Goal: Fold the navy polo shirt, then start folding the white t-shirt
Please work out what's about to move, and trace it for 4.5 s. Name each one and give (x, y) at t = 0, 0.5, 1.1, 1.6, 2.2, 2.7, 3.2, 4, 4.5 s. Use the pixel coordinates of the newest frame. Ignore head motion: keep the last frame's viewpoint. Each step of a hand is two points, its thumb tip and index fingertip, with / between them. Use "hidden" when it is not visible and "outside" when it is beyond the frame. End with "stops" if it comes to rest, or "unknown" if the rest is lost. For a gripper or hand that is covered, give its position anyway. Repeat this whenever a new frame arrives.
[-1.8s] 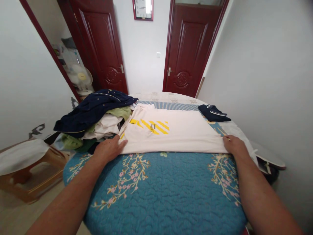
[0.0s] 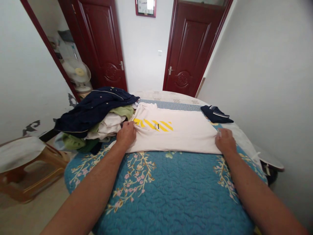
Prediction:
left hand: (135, 129)/(134, 124) (140, 122)/(135, 120) (134, 126)/(133, 115) (134, 127)/(132, 115) (134, 126)/(133, 118) (134, 126)/(133, 117) (134, 125)/(133, 115) (134, 127)/(136, 120) unknown
right hand: (218, 135)/(218, 128) (211, 138)/(209, 135) (211, 140)/(209, 136) (212, 139)/(210, 135) (156, 125)/(155, 124) (150, 128)/(148, 126) (154, 119)/(153, 119) (154, 123)/(151, 120) (138, 147)/(135, 142)

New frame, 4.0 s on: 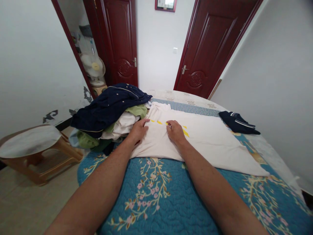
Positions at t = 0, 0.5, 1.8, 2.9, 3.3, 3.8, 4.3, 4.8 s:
right hand: (169, 126)/(166, 123) (152, 152)/(148, 146) (171, 136)/(171, 131) (171, 135)/(171, 126) (174, 130)/(174, 125) (167, 141)/(168, 126) (173, 132)/(172, 126) (175, 143)/(172, 137)

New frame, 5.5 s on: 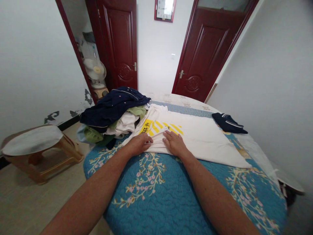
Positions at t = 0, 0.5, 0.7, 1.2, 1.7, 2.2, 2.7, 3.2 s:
left hand: (151, 144)/(153, 143) (157, 135)/(161, 132) (166, 140)/(168, 132) (168, 140)/(167, 130) (167, 140)/(167, 130) (168, 139)/(167, 130) (168, 139)/(165, 128) (158, 144)/(155, 133)
right hand: (164, 140)/(163, 134) (177, 135)/(176, 129) (170, 141)/(171, 133) (187, 146)/(189, 137) (231, 149)/(234, 143) (189, 153)/(192, 141) (214, 152)/(219, 146) (232, 156)/(238, 153)

